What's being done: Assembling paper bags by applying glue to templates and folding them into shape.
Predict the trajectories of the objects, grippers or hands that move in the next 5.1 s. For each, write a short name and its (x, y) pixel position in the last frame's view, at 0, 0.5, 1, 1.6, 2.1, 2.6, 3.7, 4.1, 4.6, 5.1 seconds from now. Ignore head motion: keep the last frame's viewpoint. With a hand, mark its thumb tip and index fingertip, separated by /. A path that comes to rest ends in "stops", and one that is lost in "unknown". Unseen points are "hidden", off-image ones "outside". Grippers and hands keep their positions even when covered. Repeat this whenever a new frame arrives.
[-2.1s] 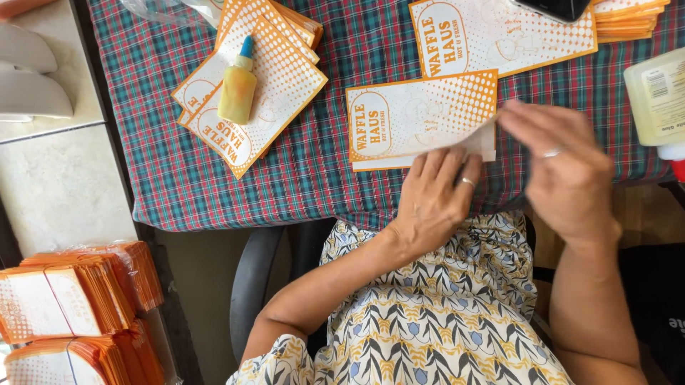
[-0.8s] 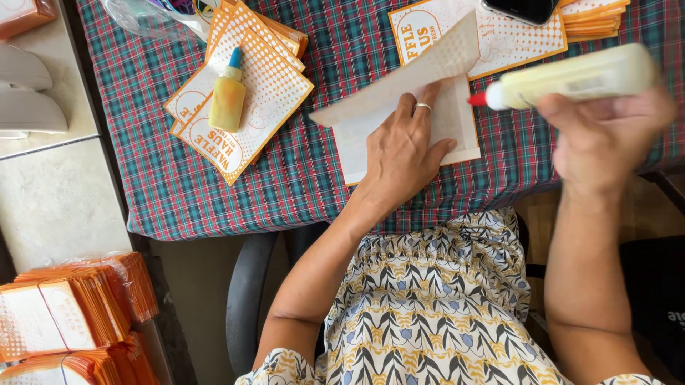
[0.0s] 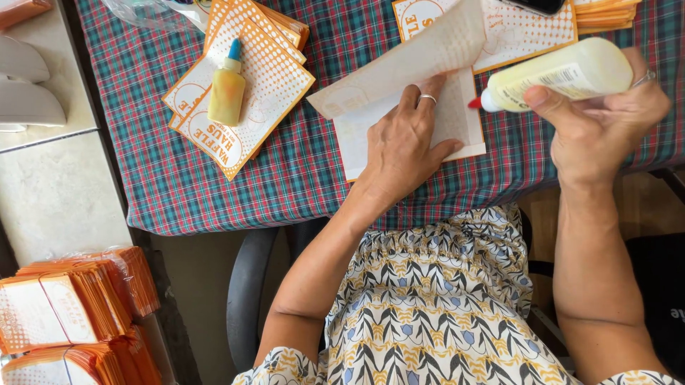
large glue bottle with red tip: (557, 77) (563, 117) (447, 155) (574, 93) (590, 89) (608, 85) stops
left hand: (459, 144)/(438, 79) (454, 141)/(438, 78) (432, 102)/(431, 126) (412, 174)/(411, 174) (343, 182)/(343, 177) (359, 176)/(363, 163) (375, 175)/(362, 153) (451, 193)/(439, 145) (449, 198)/(444, 147) (455, 201)/(449, 151)
right hand: (525, 84)/(575, 74) (534, 127)/(584, 116) (429, 166)/(458, 158) (573, 99)/(606, 65) unknown

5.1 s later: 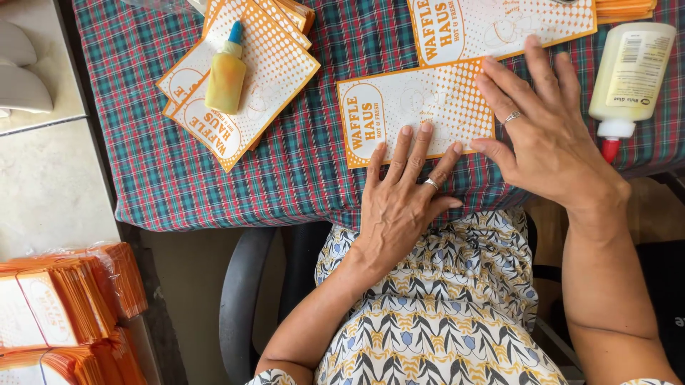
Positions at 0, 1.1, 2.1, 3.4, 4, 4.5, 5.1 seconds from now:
orange and white Waffle Haus paper bag: (416, 112) (419, 111) (429, 120) (236, 85) stops
orange and white Waffle Haus paper bag: (503, 26) (503, 26) (503, 26) (479, 38) (432, 97) (435, 98) (429, 109)
left hand: (464, 199)/(458, 146) (412, 120)/(415, 77) (260, 78)/(212, 59) (298, 85)/(267, 59) (437, 151)/(432, 127) (429, 133)/(424, 141) (489, 167)/(502, 146)
right hand: (472, 146)/(477, 82) (477, 146)/(480, 72) (416, 210)/(420, 132) (412, 141)/(438, 73) (531, 133)/(517, 105) (549, 125)/(541, 103) (488, 124)/(481, 96)

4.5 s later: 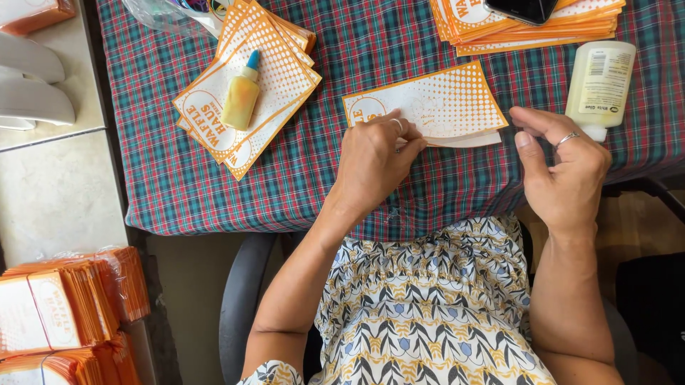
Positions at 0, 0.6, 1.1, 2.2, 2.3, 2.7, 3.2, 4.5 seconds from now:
left hand: (419, 140)/(415, 147) (474, 167)/(484, 148) (394, 149)/(409, 121) (382, 137)/(380, 137) (372, 140)/(369, 138) (375, 147)/(371, 140) (379, 156)/(368, 154) (382, 162)/(383, 141)
right hand: (526, 129)/(518, 110) (473, 131)/(464, 105) (515, 137)/(497, 124) (368, 200)/(365, 163) (369, 200)/(367, 163) (371, 198)/(374, 164) (372, 198)/(376, 166) (391, 213)/(384, 160)

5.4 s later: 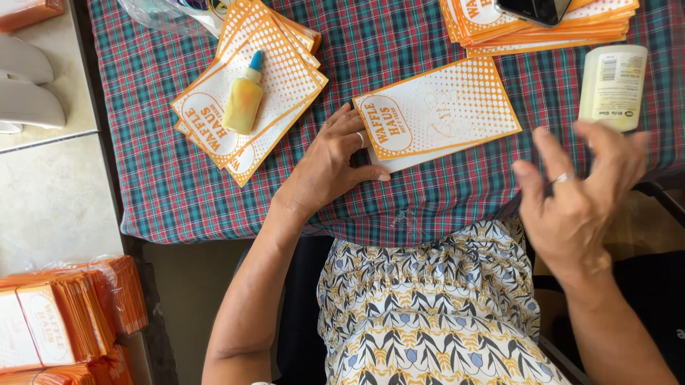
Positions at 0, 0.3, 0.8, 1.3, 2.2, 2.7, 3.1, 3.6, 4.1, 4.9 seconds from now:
large glue bottle with red tip: (612, 90) (612, 90) (612, 90) (612, 90) (612, 90) (612, 90) (612, 90) (642, 63) (564, 75) (607, 107)
orange and white Waffle Haus paper bag: (437, 111) (436, 109) (436, 109) (437, 111) (437, 114) (435, 111) (415, 122) (412, 118) stops
left hand: (394, 176)/(396, 138) (393, 175)/(391, 129) (394, 172)/(390, 136) (392, 173)/(385, 127) (392, 169)/(387, 104) (392, 173)/(387, 90) (416, 135)/(415, 116) (456, 127)/(435, 85) (464, 143)/(440, 74) (459, 148)/(438, 73)
right hand: (510, 167)/(531, 135) (446, 188)/(447, 155) (460, 184)/(465, 144) (487, 180)/(501, 149) (386, 225)/(366, 179) (501, 167)/(530, 133) (442, 192)/(454, 156) (601, 85)/(631, 51) (529, 86)/(578, 57) (682, 193)/outside

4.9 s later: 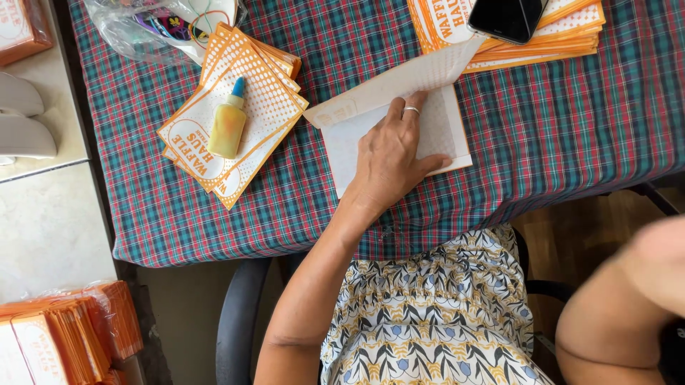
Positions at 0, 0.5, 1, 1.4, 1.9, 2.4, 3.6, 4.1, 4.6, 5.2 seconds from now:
large glue bottle with red tip: (583, 124) (612, 145) (523, 67) (525, 74) (538, 114) (522, 70) (413, 181) (569, 109) (572, 100) (572, 100)
orange and white Waffle Haus paper bag: (394, 134) (393, 140) (395, 136) (393, 135) (392, 135) (391, 134) (390, 126) (390, 147) (395, 143) (394, 141)
left hand: (446, 163)/(420, 92) (446, 161)/(421, 96) (448, 162)/(422, 98) (448, 163)/(420, 98) (447, 162)/(419, 97) (447, 163)/(419, 99) (419, 116)/(432, 110) (445, 190)/(443, 183) (368, 200)/(378, 190) (362, 194)/(372, 178)
right hand: (665, 204)/(681, 192) (604, 152)/(640, 133) (502, 78)/(544, 49) (505, 82)/(549, 54) (515, 117)/(554, 97) (498, 78)/(535, 54) (404, 185)/(429, 181) (586, 105)/(599, 74) (499, 138)/(493, 149) (459, 166)/(449, 163)

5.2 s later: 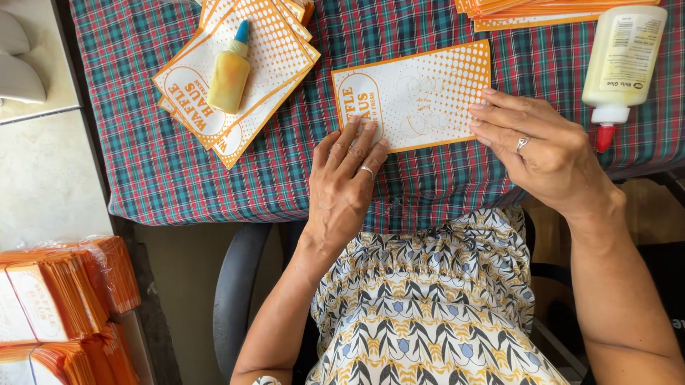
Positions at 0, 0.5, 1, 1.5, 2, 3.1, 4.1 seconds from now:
small glue bottle with blue tip: (229, 76) (229, 76) (229, 76) (229, 76) (229, 76) (234, 56) (196, 61)
orange and white Waffle Haus paper bag: (413, 99) (412, 98) (411, 100) (415, 99) (417, 112) (348, 123) (245, 83)
orange and white Waffle Haus paper bag: hidden hidden hidden hidden outside (470, 61) (470, 61)
left hand: (372, 157)/(385, 140) (383, 160)/(383, 140) (477, 74)/(472, 51) (338, 97)/(328, 64) (444, 194)/(430, 109) (247, 67)/(198, 29) (211, 62)/(175, 37)
right hand: (482, 131)/(472, 127) (490, 135)/(474, 75) (495, 138)/(474, 46) (490, 139)/(475, 43) outside (379, 160)/(360, 143) (300, 96)/(266, 92)

